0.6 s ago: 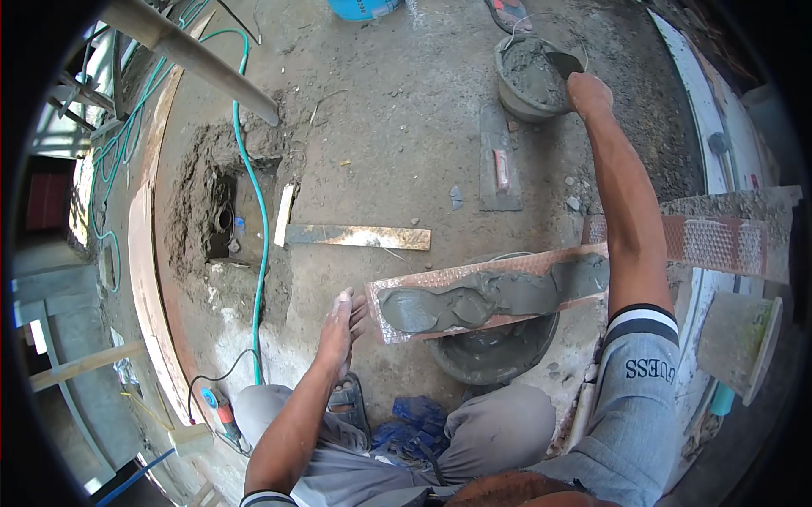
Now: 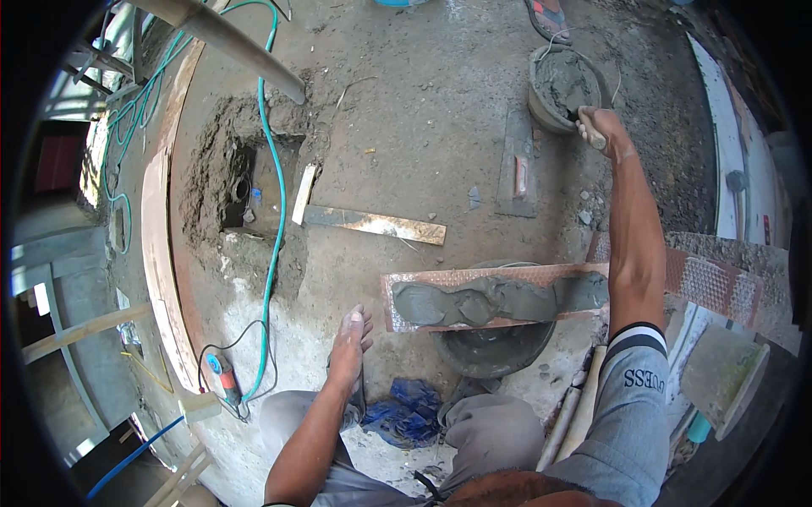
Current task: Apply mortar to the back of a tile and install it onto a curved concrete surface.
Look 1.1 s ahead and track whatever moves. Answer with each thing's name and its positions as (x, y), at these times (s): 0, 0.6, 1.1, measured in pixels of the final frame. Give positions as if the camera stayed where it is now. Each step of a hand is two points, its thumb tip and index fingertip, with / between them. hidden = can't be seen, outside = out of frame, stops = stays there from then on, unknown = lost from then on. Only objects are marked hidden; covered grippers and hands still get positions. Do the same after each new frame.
wooden-handled mortar trowel: (577, 117) (680, 188) (650, 499)
left hand: (356, 313)/(359, 308) (285, 388)/(288, 370) (288, 398)/(292, 368)
right hand: (582, 110)/(575, 115) (681, 207)/(667, 200) outside

